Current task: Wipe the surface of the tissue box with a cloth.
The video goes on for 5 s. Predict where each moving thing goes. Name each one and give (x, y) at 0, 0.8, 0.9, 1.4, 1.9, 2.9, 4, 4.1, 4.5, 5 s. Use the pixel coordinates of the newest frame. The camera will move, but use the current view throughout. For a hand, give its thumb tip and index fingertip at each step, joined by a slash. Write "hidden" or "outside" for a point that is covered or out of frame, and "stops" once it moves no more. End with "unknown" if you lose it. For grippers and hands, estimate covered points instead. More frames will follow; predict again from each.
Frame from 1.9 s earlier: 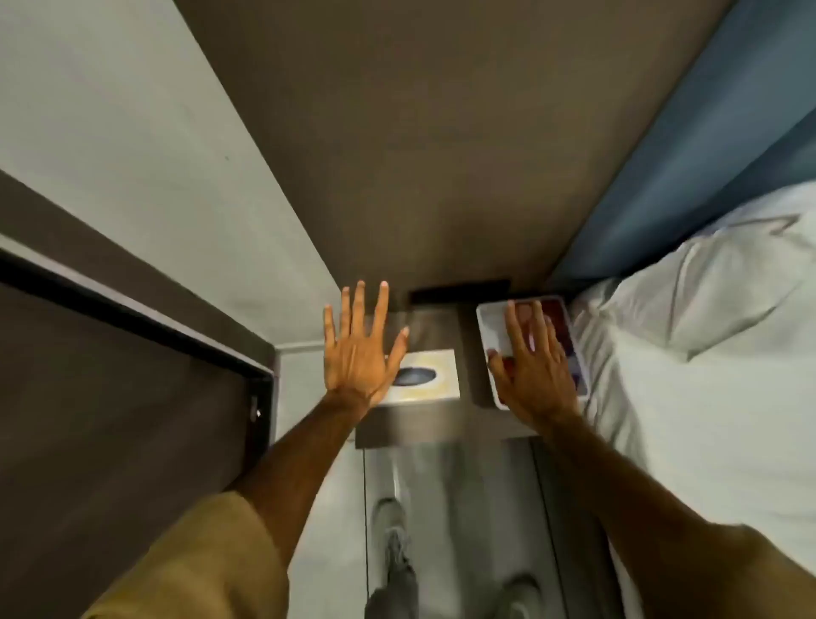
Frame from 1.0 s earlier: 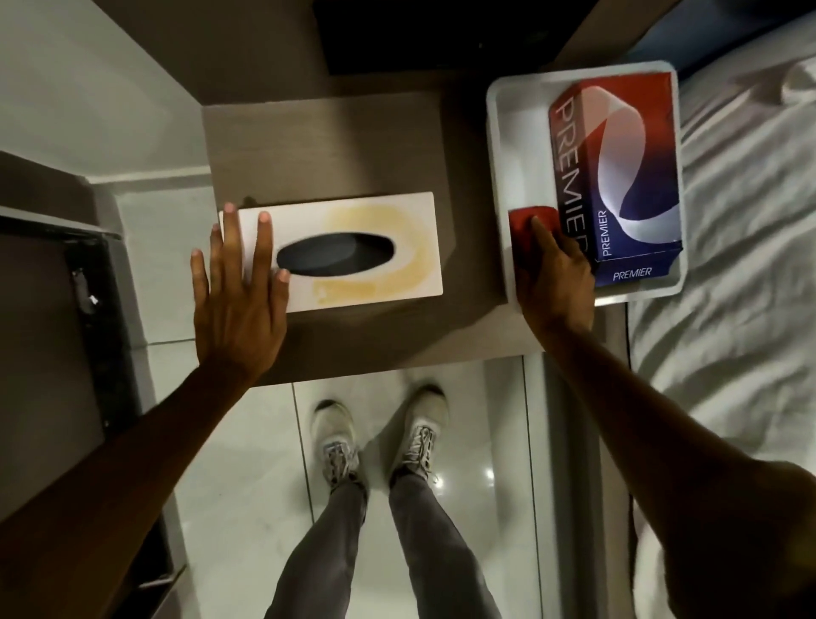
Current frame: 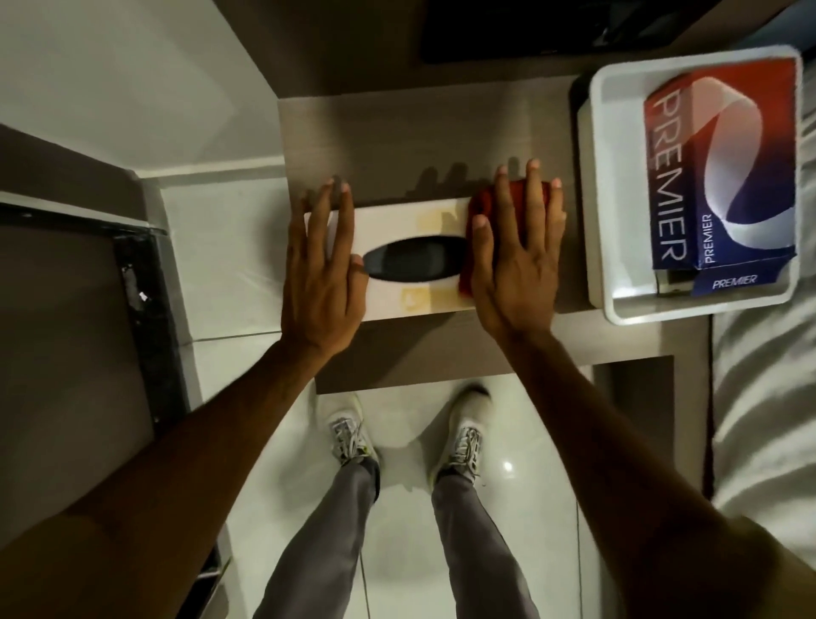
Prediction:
red cloth: (507, 230) (455, 220) (426, 213) (490, 259) (466, 273) (403, 285) (459, 202) (410, 204) (491, 233) (494, 272)
left hand: (352, 247)/(338, 193) (352, 254)/(337, 192) (350, 254)/(337, 195) (352, 252)/(341, 192) (343, 247)/(339, 193) (338, 246)/(325, 193) stops
right hand: (484, 218)/(511, 170) (419, 214)/(442, 169) (383, 214)/(405, 173) (475, 253)/(497, 214) (437, 283)/(471, 239) (379, 318)/(391, 262) (417, 194)/(449, 159) (366, 218)/(386, 170) (467, 233)/(497, 186) (478, 277)/(509, 218)

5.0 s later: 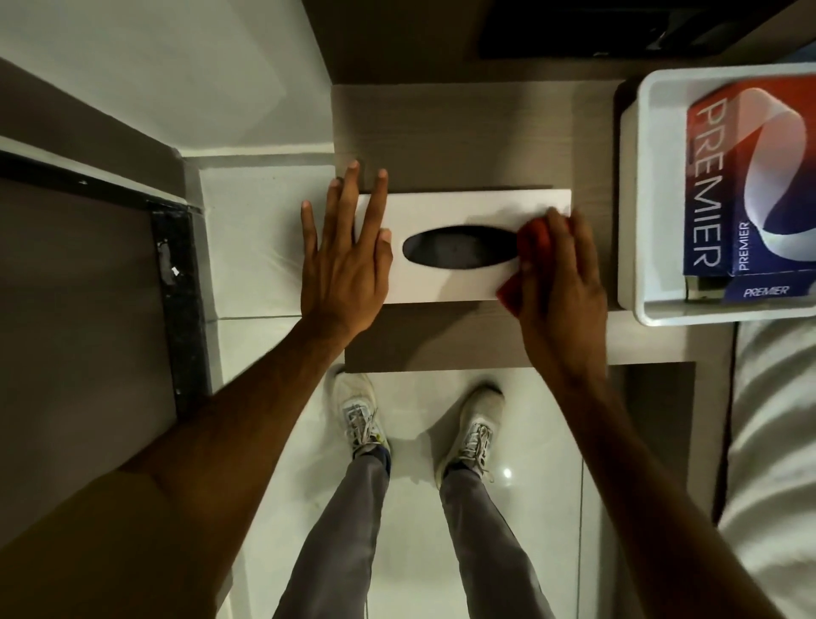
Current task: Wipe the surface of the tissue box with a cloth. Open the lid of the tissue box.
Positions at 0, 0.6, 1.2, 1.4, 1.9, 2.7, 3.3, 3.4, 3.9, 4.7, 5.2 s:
red cloth: (535, 262) (491, 279) (490, 279) (527, 273) (523, 211) (542, 228) (553, 298) (619, 286) (663, 239) (669, 251) (669, 251)
left hand: (382, 228)/(372, 176) (383, 227)/(373, 175) (384, 231)/(375, 176) (386, 231)/(374, 177) (386, 229)/(375, 176) (387, 229)/(372, 176) (391, 230)/(370, 178) (389, 233)/(351, 185) (409, 250)/(343, 205) (416, 236)/(357, 227) (418, 234)/(356, 206)
right hand: (519, 266)/(554, 211) (460, 284)/(493, 233) (462, 302)/(486, 248) (513, 271)/(548, 223) (496, 206)/(553, 169) (522, 249)/(552, 196) (548, 326)/(549, 270) (609, 301)/(627, 246) (654, 259)/(680, 239) (509, 243)/(562, 231) (511, 237)/(560, 229)

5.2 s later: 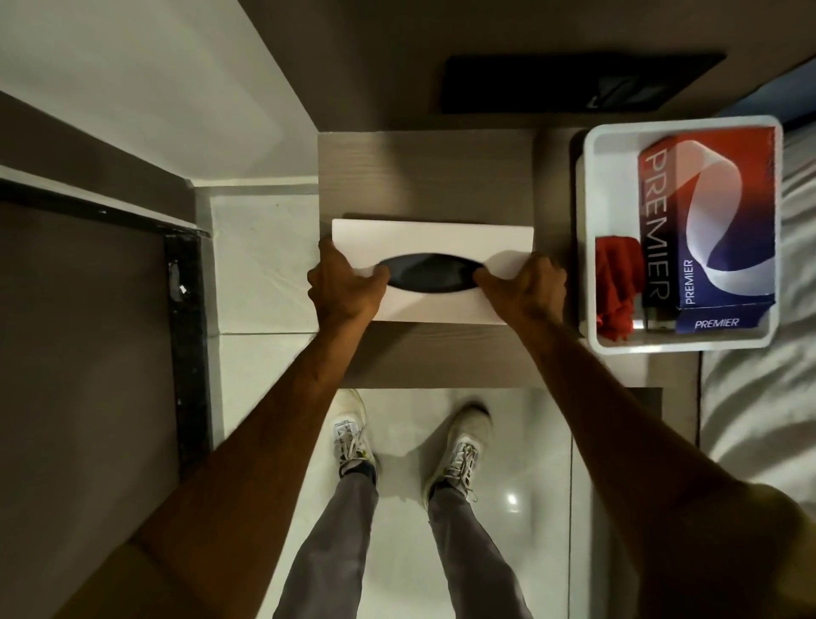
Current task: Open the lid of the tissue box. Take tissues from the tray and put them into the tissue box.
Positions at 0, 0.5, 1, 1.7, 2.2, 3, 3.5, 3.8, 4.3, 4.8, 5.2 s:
white tissue box lid with oval slot: (431, 272) (431, 265) (433, 270) (441, 325) (423, 361) stops
red and blue Premier tissue carton: (708, 230) (708, 230) (708, 230) (708, 230) (708, 230) (711, 227) (754, 221) (766, 227) (766, 247) (785, 231) (795, 236)
left hand: (387, 264)/(334, 238) (389, 261)/(335, 237) (390, 264)/(339, 238) (392, 314)/(349, 288) (379, 354)/(335, 340) (493, 358)/(477, 325) (759, 342)/(698, 264) (810, 277)/(741, 216) (755, 250)/(748, 170) (765, 238)/(750, 170) (763, 250)/(742, 199)
right hand: (473, 268)/(522, 261) (473, 259)/(526, 244) (475, 262)/(529, 253) (488, 319)/(535, 303) (469, 355)/(513, 335) (667, 321)/(750, 247) outside/(795, 273) outside outside outside (794, 283)/(788, 231)

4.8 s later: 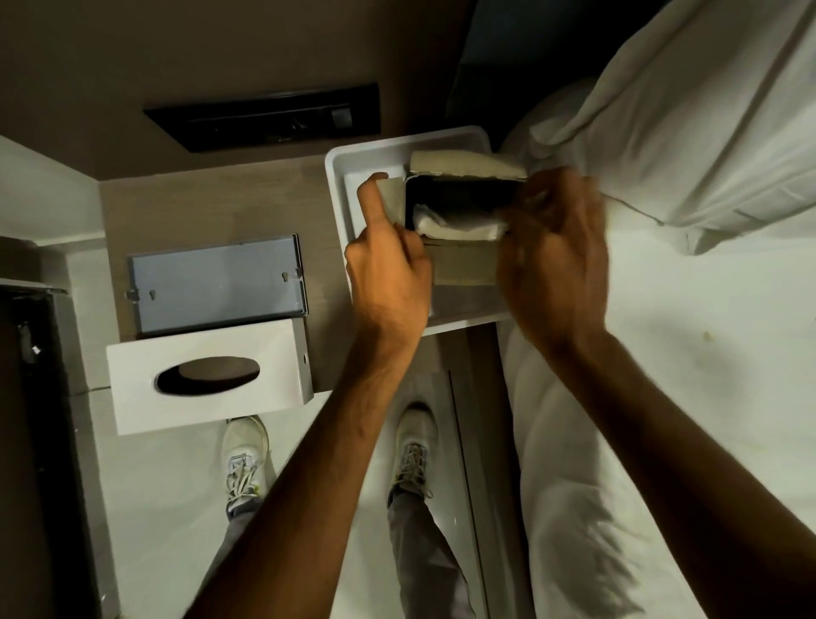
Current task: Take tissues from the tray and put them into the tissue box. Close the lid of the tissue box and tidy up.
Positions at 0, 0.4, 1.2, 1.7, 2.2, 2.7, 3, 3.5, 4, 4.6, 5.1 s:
white tissue box lid with oval slot: (207, 376) (207, 376) (207, 376) (207, 376) (207, 376) (207, 376) (207, 376) (190, 351) (199, 275) (201, 277) (207, 278)
stack of white tissues: (453, 226) (441, 230) (484, 310) (198, 314) (177, 294) (195, 282) (174, 278) stops
left hand: (399, 224)/(366, 171) (401, 234)/(376, 195) (421, 337)/(404, 289) (97, 300)/(189, 293) (145, 297)/(142, 283) (148, 293)/(154, 280) (113, 341)/(95, 325) (132, 355)/(86, 341) (144, 275)/(102, 264) (146, 275)/(107, 264) (158, 283)/(110, 268)
right hand: (514, 229)/(509, 204) (440, 257)/(454, 216) (528, 326)/(505, 286) (289, 293)/(286, 265) (252, 286)/(264, 271) (260, 274)/(279, 263) (272, 304)/(301, 296) (230, 345)/(286, 328) (239, 265)/(292, 263) (233, 268)/(290, 262) (233, 270)/(296, 259)

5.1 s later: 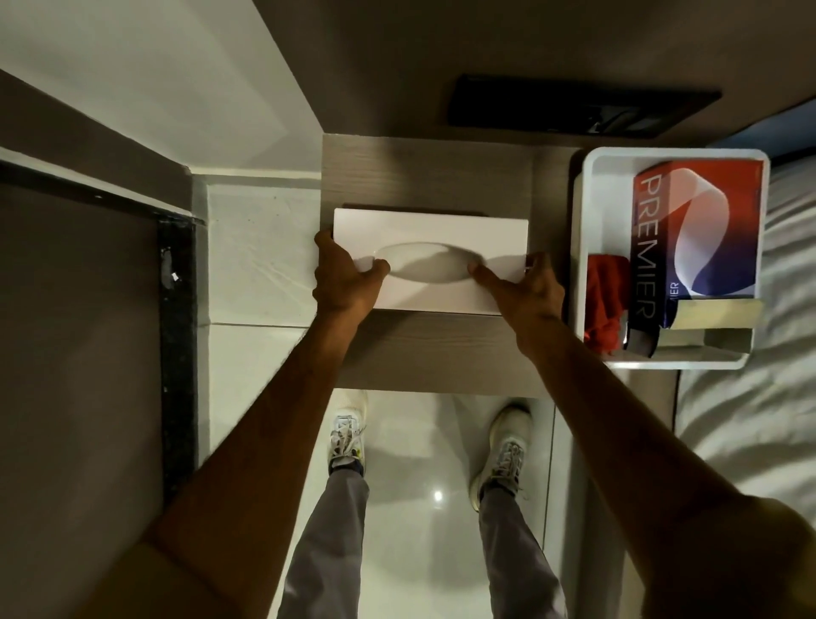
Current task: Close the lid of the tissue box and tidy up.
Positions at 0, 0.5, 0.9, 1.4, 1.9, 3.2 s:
stack of white tissues: (430, 262) (430, 262) (430, 262) (430, 262) (411, 269) (425, 266)
left hand: (387, 259)/(335, 232) (386, 259)/(335, 229) (388, 259)/(338, 228) (396, 286)/(369, 237) (398, 288)/(371, 239) (387, 297)/(354, 252)
right hand: (469, 262)/(517, 258) (474, 262)/(520, 257) (470, 266)/(516, 259) (432, 279)/(438, 268) (421, 280)/(427, 267) (467, 305)/(513, 258)

